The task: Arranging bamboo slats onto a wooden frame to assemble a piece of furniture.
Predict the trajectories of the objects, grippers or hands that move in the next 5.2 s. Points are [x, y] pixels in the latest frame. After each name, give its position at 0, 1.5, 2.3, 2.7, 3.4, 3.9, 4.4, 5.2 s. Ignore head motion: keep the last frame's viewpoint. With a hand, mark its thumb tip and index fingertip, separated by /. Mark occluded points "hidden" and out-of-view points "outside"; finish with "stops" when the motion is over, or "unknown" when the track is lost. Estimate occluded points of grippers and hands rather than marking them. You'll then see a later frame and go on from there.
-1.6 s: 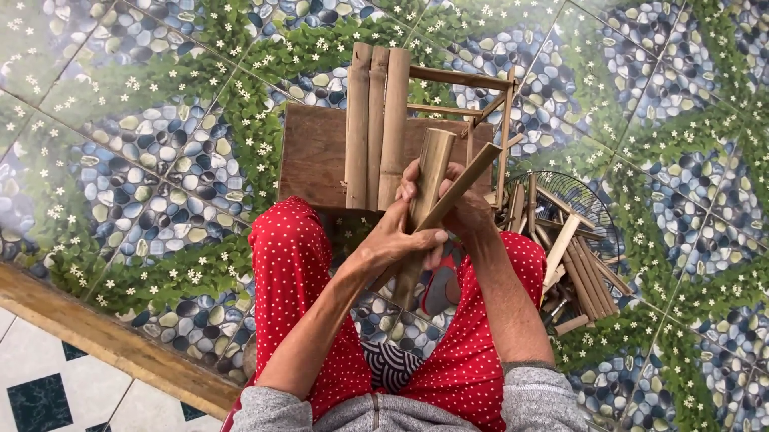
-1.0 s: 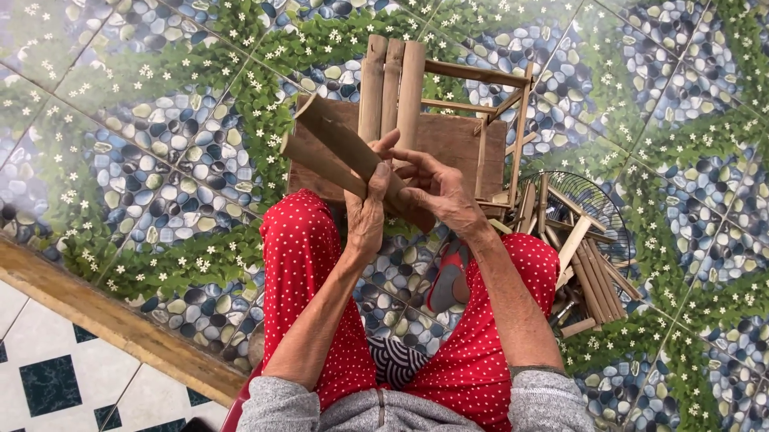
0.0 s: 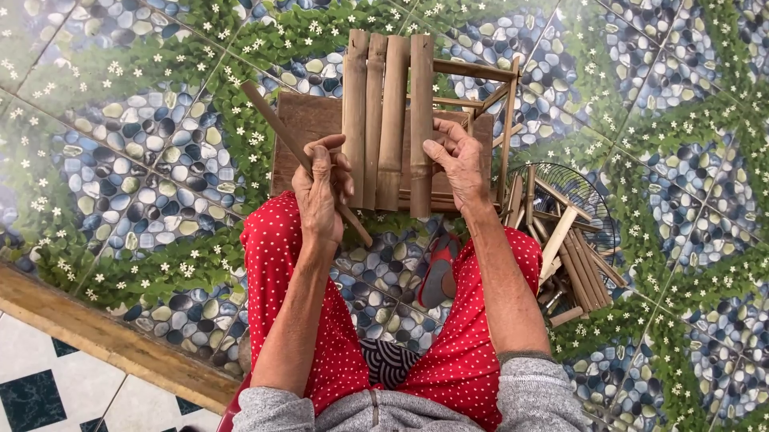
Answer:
brown split bamboo slat: [306, 164] [276, 158] [298, 154] [306, 155] [312, 152] [314, 153] [312, 155] [280, 158]
left hand: [318, 147]/[340, 139] [286, 140]/[307, 131] [316, 148]/[326, 132] [323, 147]/[333, 135] [346, 155]/[334, 135] [347, 153]/[335, 133] [336, 146]/[332, 132] [260, 147]/[277, 124]
right hand: [425, 140]/[428, 121] [419, 138]/[425, 118] [418, 136]/[424, 116] [419, 138]/[425, 118] [418, 137]/[423, 116] [417, 136]/[423, 115] [416, 136]/[423, 115] [368, 175]/[368, 152]

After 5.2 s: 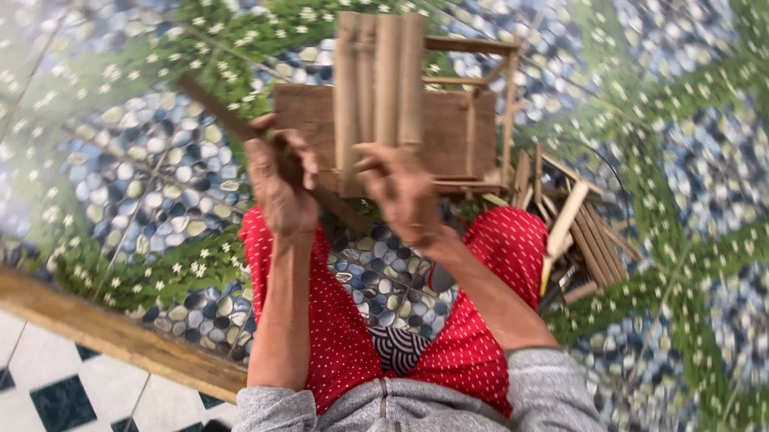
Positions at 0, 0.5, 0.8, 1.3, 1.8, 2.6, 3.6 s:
brown split bamboo slat: [274, 154] [296, 142] [390, 74] [639, 153] [530, 231] [520, 192] [537, 199]
left hand: [253, 144]/[268, 118] [293, 146]/[305, 121] [333, 154]/[329, 120] [391, 187]/[390, 168] [531, 344]/[547, 317] [519, 330]/[528, 313] [518, 318]/[530, 306]
right hand: [364, 165]/[363, 142] [356, 198]/[354, 182] [404, 162]/[404, 152] [619, 176]/[617, 170] [526, 281]/[526, 280] [504, 224]/[519, 223] [510, 216]/[512, 211]

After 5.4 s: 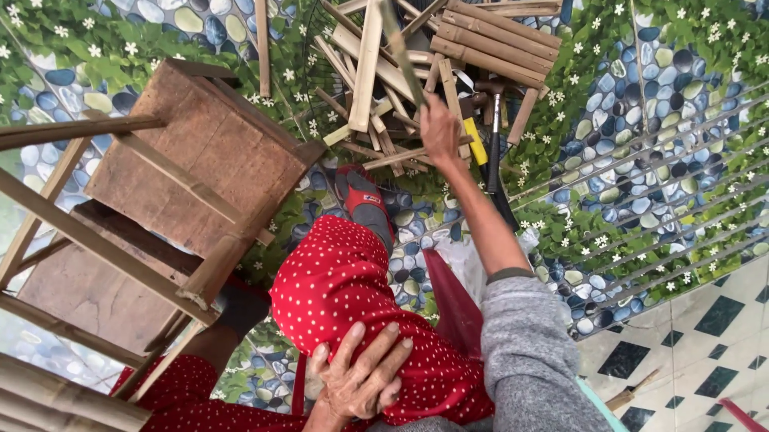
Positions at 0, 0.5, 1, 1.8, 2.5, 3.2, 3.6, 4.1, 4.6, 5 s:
knife with orange handle: hidden hidden hidden hidden hidden hidden hidden hidden [442, 143] [482, 151]
long pale bamboo strip: [402, 54] [406, 79] stops
narrow tan bamboo strip: [411, 155] [411, 155] [411, 155] [407, 122] [419, 115] [428, 89] [441, 69] stops
left hand: [394, 384]/[407, 345] [432, 334]/[440, 308] [370, 120]/[359, 94] [346, 83]/[346, 66] [364, 83]/[364, 66] [393, 80]/[391, 63] [393, 76]/[392, 60] [401, 77]/[400, 58] [432, 73]/[431, 54] [440, 73]/[436, 51]
right hand: [425, 104]/[424, 100] [472, 142]/[470, 132] [423, 174]/[417, 170] [400, 146]/[403, 139] [423, 135]/[420, 134] [417, 138]/[413, 128] [429, 125]/[429, 112] [428, 127]/[427, 127] [435, 156]/[445, 146] [481, 170]/[484, 160]

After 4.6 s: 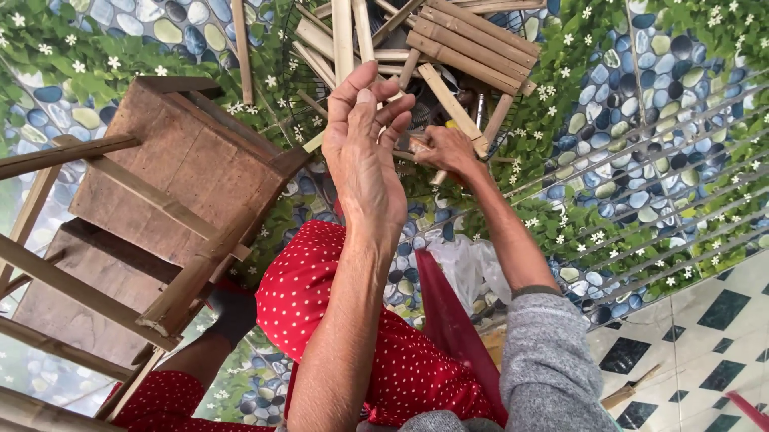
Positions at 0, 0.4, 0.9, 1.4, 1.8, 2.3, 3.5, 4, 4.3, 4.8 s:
knife with orange handle: [421, 146] [456, 155] [506, 70] [489, 138] [479, 149] [473, 139] [462, 142] stops
left hand: [368, 94]/[371, 73] [374, 94]/[374, 70] [340, 101]/[333, 74] [353, 108]/[350, 81] [353, 110]/[350, 85] [350, 115]/[351, 89] [353, 415]/[350, 393] [358, 401]/[350, 414] [370, 393]/[356, 408] [365, 393]/[353, 408]
right hand: [416, 158]/[426, 148] [458, 173]/[462, 162] [491, 81]/[501, 56] [491, 166]/[502, 146] [490, 175]/[489, 160] [474, 166]/[481, 145] outside [165, 180]/[139, 155] [155, 168]/[133, 146] [137, 170]/[113, 150]

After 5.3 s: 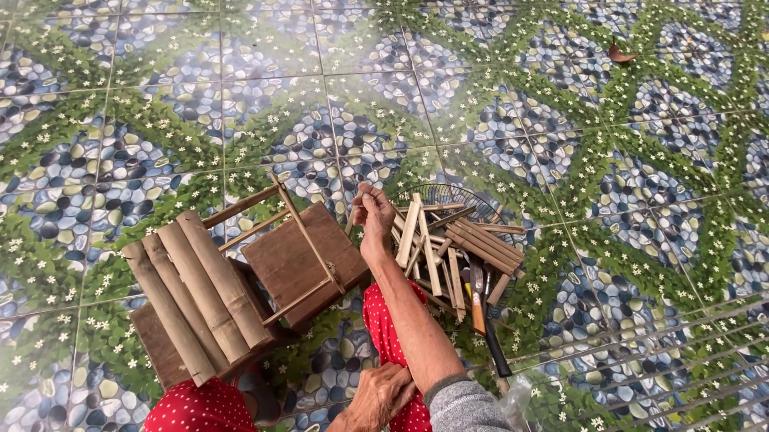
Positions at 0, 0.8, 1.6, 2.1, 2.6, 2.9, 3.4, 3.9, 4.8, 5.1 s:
left hand: [415, 377]/[403, 389] [415, 378]/[403, 390] [416, 378]/[402, 391] [418, 377]/[403, 391] [382, 313]/[394, 320] [409, 225]/[414, 221] [403, 217]/[404, 212] [408, 207]/[409, 202] stops
right hand: [364, 196]/[361, 187] [360, 196]/[357, 187] [358, 196]/[355, 188] [360, 196]/[356, 188] [381, 198]/[376, 185] [416, 244]/[407, 235] [449, 286]/[448, 283] [437, 288]/[433, 283] [421, 279]/[424, 276] [421, 261]/[421, 263]

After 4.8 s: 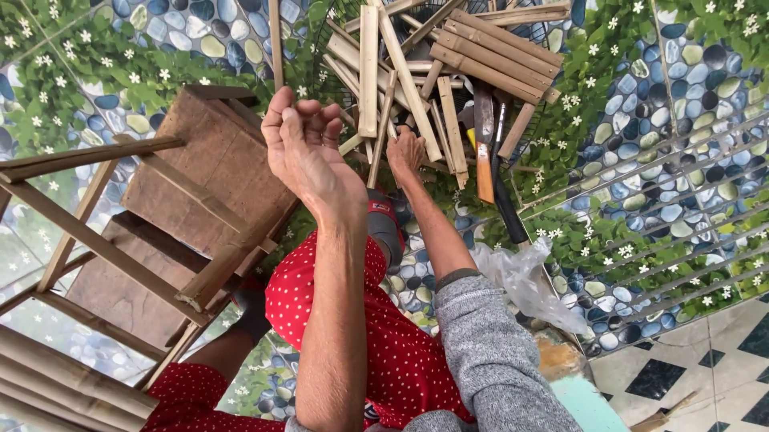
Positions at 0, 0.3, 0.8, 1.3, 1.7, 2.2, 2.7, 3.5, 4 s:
brown split bamboo slat: [351, 55] [351, 55] [433, 55] [490, 72] stops
pale wide bamboo slat: [368, 70] [370, 61] [424, 49] [419, 53] stops
narrow brown bamboo slat: hidden hidden [435, 86] [470, 93] stops
left hand: [288, 114]/[285, 95] [286, 113]/[284, 93] [283, 110]/[280, 91] [290, 104]/[285, 86] [289, 106]/[285, 89] [281, 109]/[275, 90] [286, 110]/[280, 93] [304, 105]/[300, 88] [322, 101]/[320, 84]
right hand: [394, 141]/[398, 133] [386, 119]/[389, 118] [441, 117]/[440, 115] [450, 140]/[445, 136] [402, 176]/[406, 172] [431, 152]/[430, 149] [384, 139]/[373, 129] [460, 117]/[479, 107] [471, 82]/[474, 86]

